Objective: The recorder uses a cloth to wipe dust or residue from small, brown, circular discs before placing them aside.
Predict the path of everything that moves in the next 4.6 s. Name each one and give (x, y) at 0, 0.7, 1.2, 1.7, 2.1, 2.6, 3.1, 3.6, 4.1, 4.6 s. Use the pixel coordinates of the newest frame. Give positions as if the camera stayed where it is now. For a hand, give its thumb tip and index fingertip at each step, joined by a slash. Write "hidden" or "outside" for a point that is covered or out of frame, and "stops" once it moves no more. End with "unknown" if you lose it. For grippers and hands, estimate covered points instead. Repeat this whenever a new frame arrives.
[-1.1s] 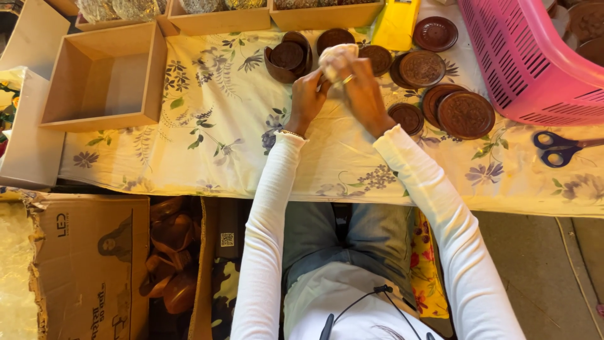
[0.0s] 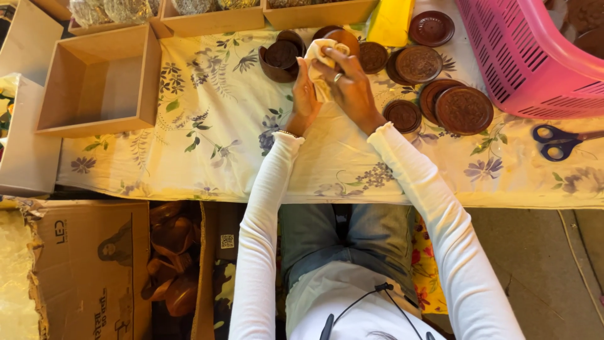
cream wiping cloth: (323, 60) (338, 50) (344, 48) (339, 56) (331, 52) (319, 59) (340, 56) (347, 51) (341, 49) (353, 57)
small brown wooden disc: (337, 49) (331, 71) (333, 73) (329, 75) (319, 67) (314, 49) (321, 52) (333, 59) (328, 64) (331, 55)
left hand: (296, 58)/(324, 49) (314, 58)/(326, 70) (317, 63)/(330, 73) (311, 63)/(327, 64) (302, 61)/(323, 51) (272, 62)/(311, 44) (324, 70)/(323, 52) (331, 73)/(331, 55) (327, 70)/(325, 58) (331, 67)/(324, 59)
right hand: (327, 78)/(315, 61) (333, 69)/(329, 52) (339, 64)/(340, 49) (334, 72)/(330, 56) (333, 73)/(321, 47) (320, 82)/(307, 58) (341, 64)/(342, 33) (350, 50)/(346, 33) (335, 61)/(336, 41) (347, 57)/(350, 44)

